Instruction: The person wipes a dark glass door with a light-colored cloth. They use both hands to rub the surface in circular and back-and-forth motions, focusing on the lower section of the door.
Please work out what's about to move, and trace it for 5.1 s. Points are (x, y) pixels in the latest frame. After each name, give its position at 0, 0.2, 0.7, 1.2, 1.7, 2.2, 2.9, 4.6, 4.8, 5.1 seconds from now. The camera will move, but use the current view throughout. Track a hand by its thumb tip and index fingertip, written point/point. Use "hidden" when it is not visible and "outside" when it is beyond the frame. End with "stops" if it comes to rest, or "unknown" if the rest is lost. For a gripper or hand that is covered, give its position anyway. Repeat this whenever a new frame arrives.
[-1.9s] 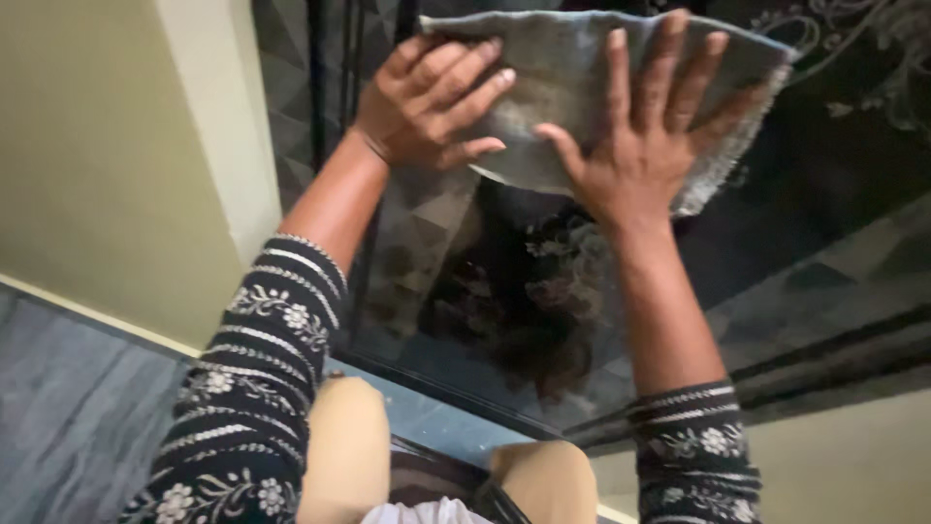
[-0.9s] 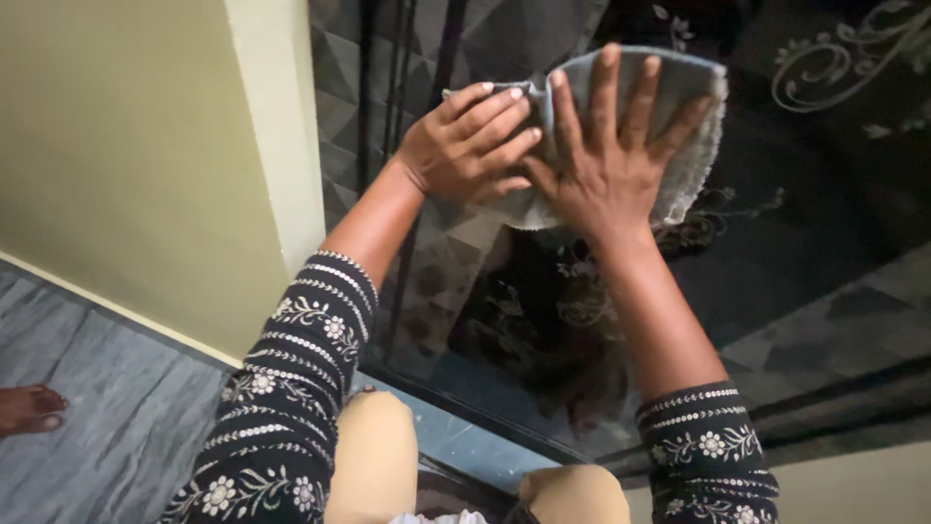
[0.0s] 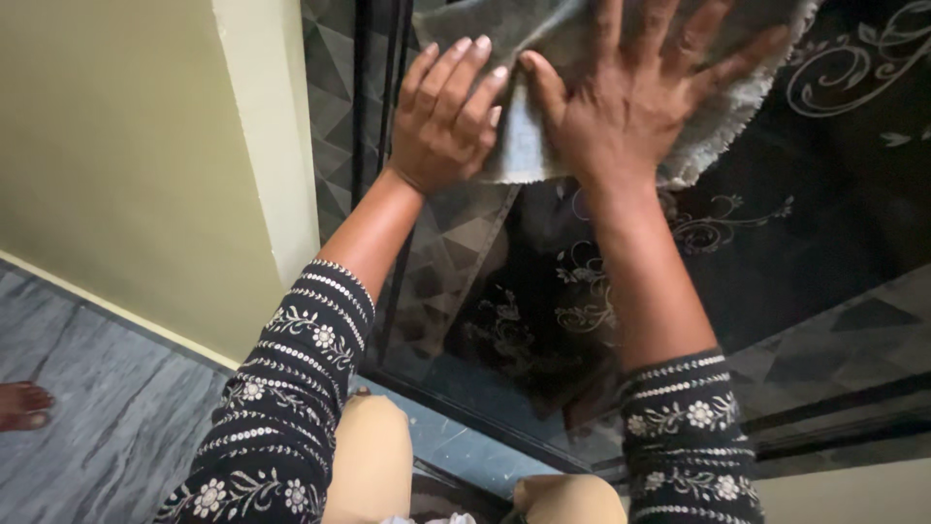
light grey cloth: (611, 73) (562, 92) (536, 200) (677, 143) (668, 226) (622, 254) (636, 285) (838, 74) (885, 58) (833, 96)
left hand: (493, 106)/(498, 69) (493, 103)/(491, 65) (491, 200)/(485, 162) (619, 158)/(622, 109) (626, 247)/(627, 178) (587, 291)/(593, 218) (511, 443)/(512, 379) (823, 50)/outside (893, 31)/outside (801, 106)/outside
right hand: (509, 55)/outside (487, 96)/(549, 20) (509, 227)/(522, 161) (652, 143)/(724, 65) (639, 217)/(719, 167) (607, 281)/(661, 218) (607, 285)/(681, 235) (865, 77)/outside (891, 38)/outside (815, 105)/outside

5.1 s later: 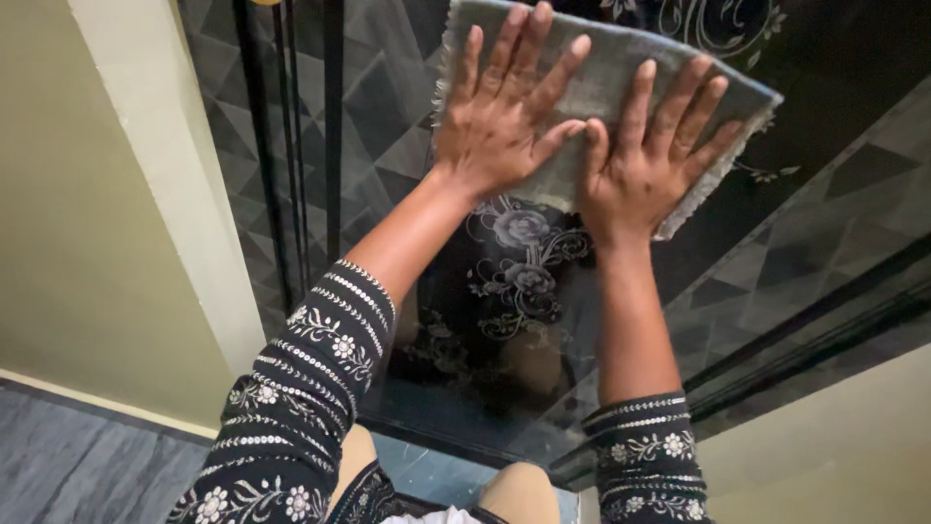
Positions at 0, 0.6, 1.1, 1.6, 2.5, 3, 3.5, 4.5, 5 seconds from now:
light grey cloth: (599, 114) (562, 174) (659, 111) (632, 180) (600, 93) (605, 38) (595, 39) (607, 91) (580, 146)
left hand: (577, 122)/(581, 44) (537, 185)/(540, 134) (620, 127)/(635, 62) (592, 190)/(609, 133) (559, 106)/(580, 34) unknown
right hand: (594, 120)/(647, 63) (553, 180)/(604, 133) (636, 121)/(722, 60) (615, 192)/(688, 147) (580, 120)/(628, 55) (561, 41)/outside (543, 73)/outside (586, 131)/(634, 51) (562, 184)/(623, 119)

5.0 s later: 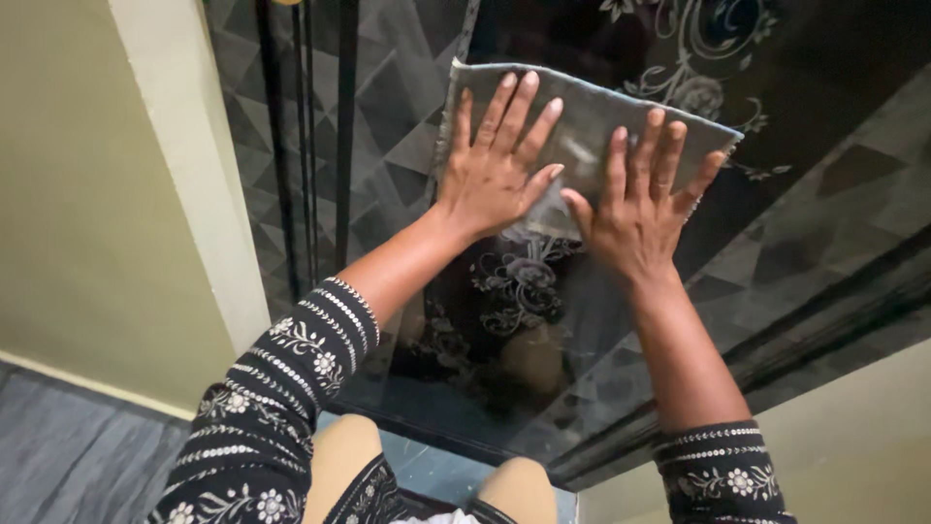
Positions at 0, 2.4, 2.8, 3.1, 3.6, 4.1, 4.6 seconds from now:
light grey cloth: (585, 153) (513, 78) (464, 147) (466, 211) (544, 183) (615, 183) (590, 229)
right hand: (567, 190)/(626, 127) (472, 83)/(513, 20) (453, 169)/(465, 106) (464, 227)/(458, 181) (544, 206)/(542, 152) (610, 203)/(652, 141) (582, 242)/(640, 203)

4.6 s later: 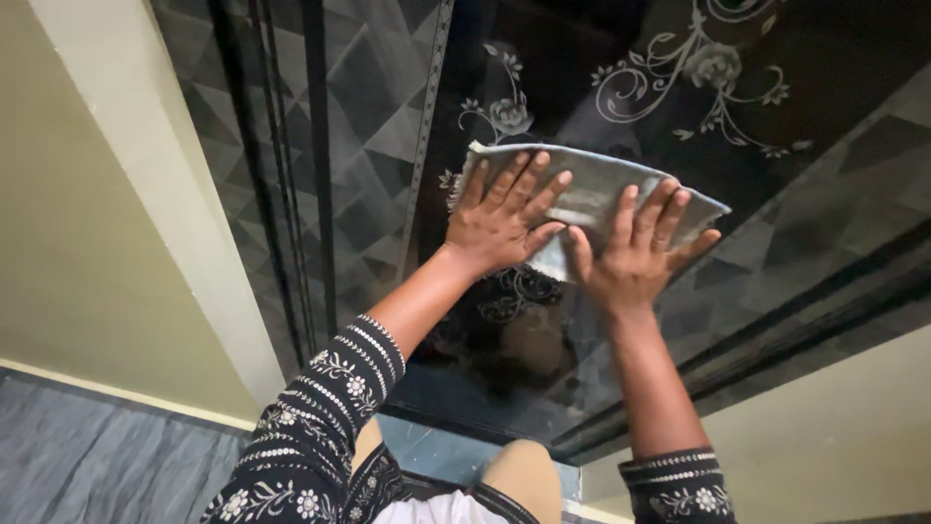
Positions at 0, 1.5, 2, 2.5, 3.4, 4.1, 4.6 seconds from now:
light grey cloth: (585, 211) (713, 117) (715, 136) (806, 153) (805, 225) (677, 179) (603, 177)
left hand: (560, 222)/(567, 173) (635, 101)/(656, 54) (624, 143)/(655, 79) (717, 156)/(742, 83) (710, 247)/(760, 189) (566, 219)/(622, 151) (521, 210)/(542, 143)
right hand: (576, 225)/(635, 184) (693, 83)/(801, 39) unknown

